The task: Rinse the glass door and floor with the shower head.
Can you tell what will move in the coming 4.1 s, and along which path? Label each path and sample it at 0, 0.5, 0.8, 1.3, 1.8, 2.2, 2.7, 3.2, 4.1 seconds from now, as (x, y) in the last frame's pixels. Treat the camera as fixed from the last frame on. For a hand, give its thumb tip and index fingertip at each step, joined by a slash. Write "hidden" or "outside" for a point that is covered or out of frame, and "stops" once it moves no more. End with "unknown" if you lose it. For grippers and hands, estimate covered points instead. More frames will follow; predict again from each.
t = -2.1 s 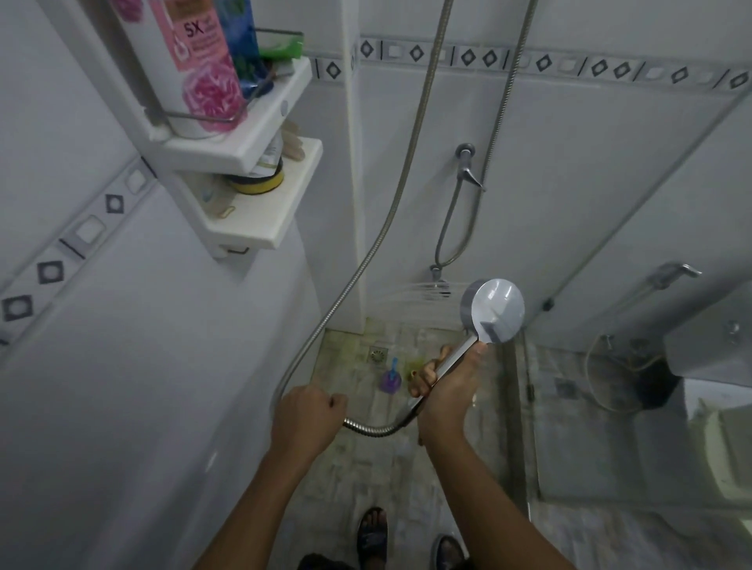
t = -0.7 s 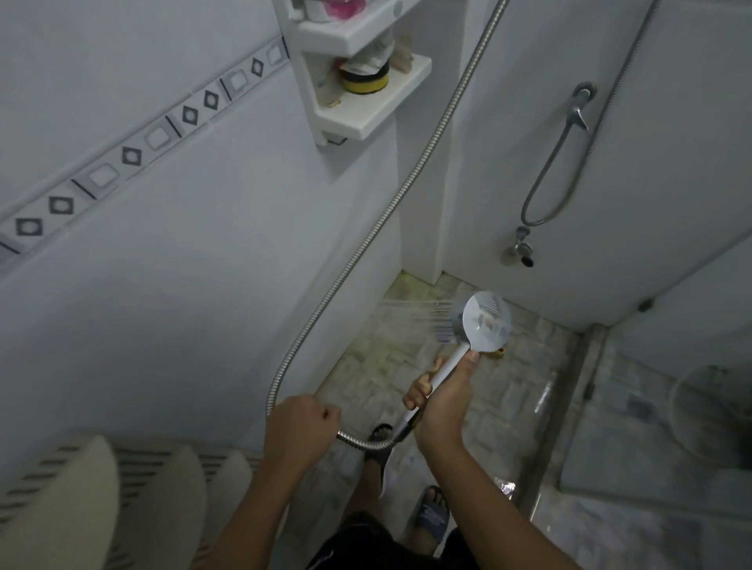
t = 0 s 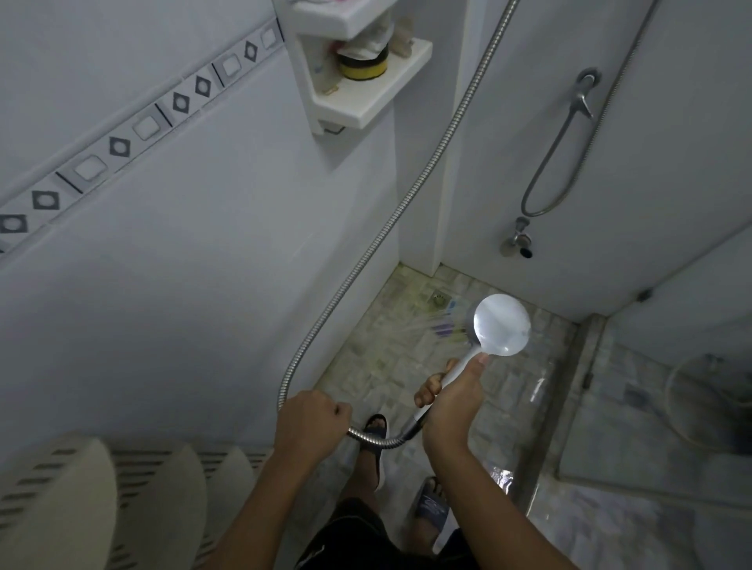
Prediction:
chrome handheld shower head: (499, 326) (506, 325) (553, 297) (547, 266) (572, 292) (578, 295) (578, 284) (545, 257) (482, 230)
metal shower hose: (358, 268) (393, 238) (412, 202) (427, 181) (432, 163) (447, 174) (437, 159) (442, 167) (400, 174)
left hand: (340, 405)/(321, 430) (354, 372)/(335, 388) (374, 327)/(355, 340) (374, 293)/(351, 306) (390, 294)/(366, 299) (392, 295)/(366, 300) (397, 297)/(370, 302) (384, 286)/(361, 296) (342, 282)/(318, 291)
right hand: (483, 353)/(444, 376) (493, 347)/(454, 359) (530, 316)/(484, 322) (518, 287)/(474, 292) (537, 304)/(488, 308) (541, 308)/(491, 310) (535, 301)/(490, 301) (514, 284)/(460, 277) (457, 252)/(418, 261)

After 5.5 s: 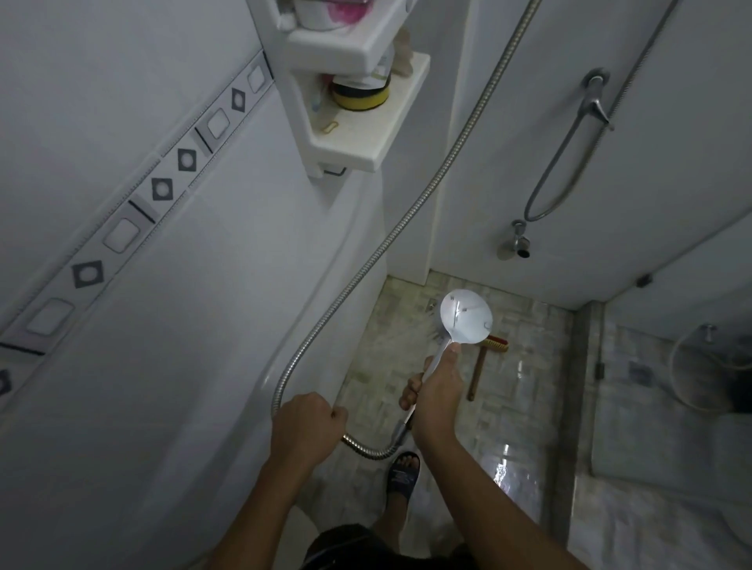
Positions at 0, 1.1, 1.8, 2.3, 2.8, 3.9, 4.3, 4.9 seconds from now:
chrome handheld shower head: (465, 317) (543, 285) (542, 296) (479, 337) (561, 368) (737, 395) (687, 372) (656, 333)
metal shower hose: (376, 256) (403, 228) (408, 236) (380, 263) (427, 255) (509, 207) (495, 207) (475, 204)
left hand: (338, 408)/(319, 436) (349, 363)/(333, 396) (355, 371)/(341, 403) (341, 408)/(325, 435) (405, 408)/(392, 424) (488, 371)/(461, 384) (462, 374)/(436, 391) (434, 355)/(413, 378)
right hand: (454, 343)/(421, 367) (518, 315)/(470, 329) (519, 322)/(473, 339) (464, 358)/(433, 381) (544, 387)/(501, 397) (705, 417)/(626, 407) (658, 393)/(590, 396) (627, 362)/(559, 365)

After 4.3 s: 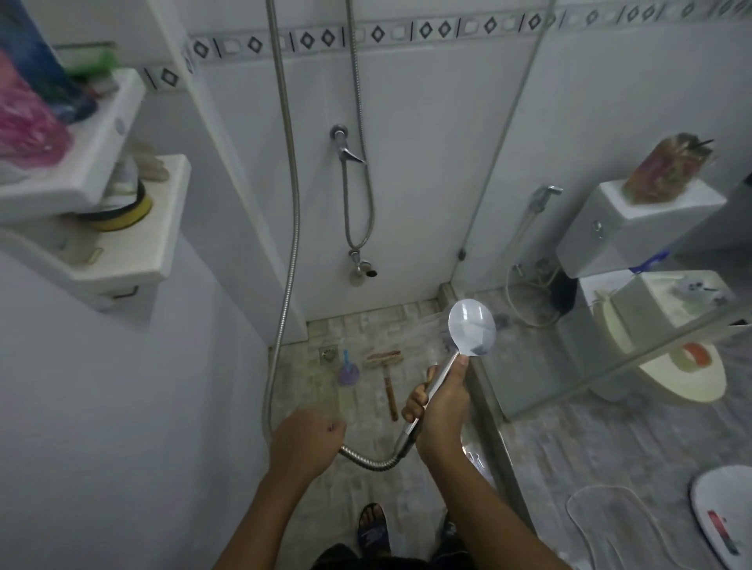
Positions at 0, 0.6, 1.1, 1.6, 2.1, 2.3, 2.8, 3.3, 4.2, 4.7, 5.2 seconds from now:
chrome handheld shower head: (471, 328) (428, 317) (407, 318) (385, 345) (396, 331) (419, 306) (511, 308) (521, 346) (478, 200) (468, 67) (462, 59)
metal shower hose: (293, 264) (276, 269) (272, 274) (258, 285) (268, 282) (267, 269) (299, 251) (316, 246) (318, 174) (309, 130) (301, 141)
left hand: (337, 420)/(320, 451) (302, 419)/(291, 454) (285, 430)/(274, 468) (281, 462)/(268, 496) (272, 446)/(263, 484) (283, 423)/(275, 464) (349, 398)/(333, 429) (367, 411)/(350, 432) (366, 287)/(349, 308) (379, 157)/(360, 190) (359, 156)/(344, 173)
right hand: (464, 353)/(428, 380) (428, 344)/(388, 374) (410, 344)/(375, 377) (386, 368)/(359, 395) (401, 356)/(367, 385) (421, 333)/(382, 355) (497, 334)/(453, 350) (502, 371)/(462, 386) (468, 238)/(440, 258) (451, 109)/(435, 135) (432, 103)/(422, 123)

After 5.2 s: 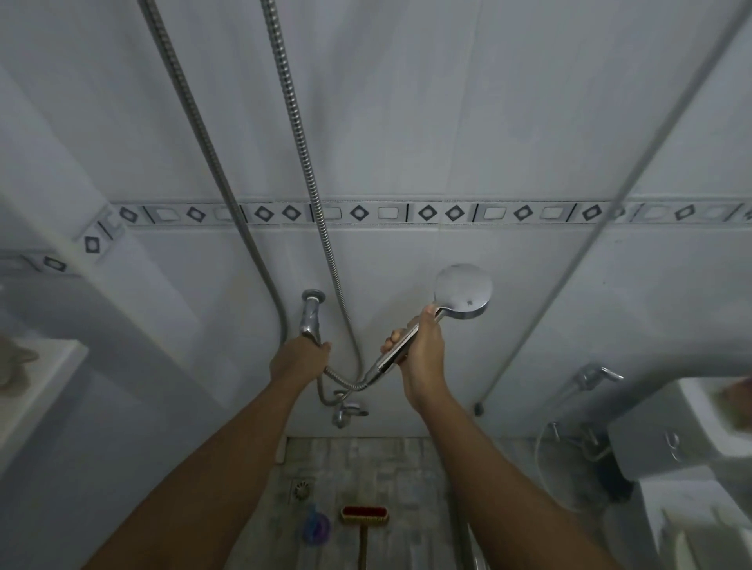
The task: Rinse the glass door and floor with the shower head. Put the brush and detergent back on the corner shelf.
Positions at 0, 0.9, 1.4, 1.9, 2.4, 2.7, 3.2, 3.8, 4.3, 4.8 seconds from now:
chrome handheld shower head: (462, 291) (676, 54) hidden hidden hidden hidden hidden hidden hidden hidden
metal shower hose: (273, 294) (271, 281) outside outside outside outside (437, 151) (437, 151) hidden hidden
left hand: (327, 342)/(308, 353) (349, 163)/(321, 200) outside outside outside outside outside (283, 416)/(275, 395) (315, 515)/(300, 501) (319, 526)/(311, 526)
right hand: (426, 306)/(410, 326) (466, 190)/(489, 153) unknown

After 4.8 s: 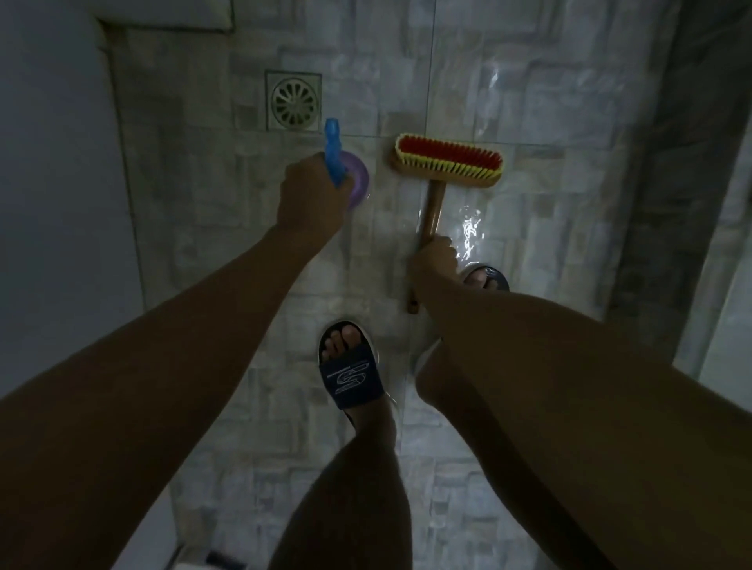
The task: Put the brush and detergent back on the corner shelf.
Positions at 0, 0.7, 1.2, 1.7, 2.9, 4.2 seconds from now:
wooden scrub brush: (441, 182) outside hidden hidden hidden hidden
right hand: (421, 248)/(431, 245) (507, 228)/(485, 28) unknown

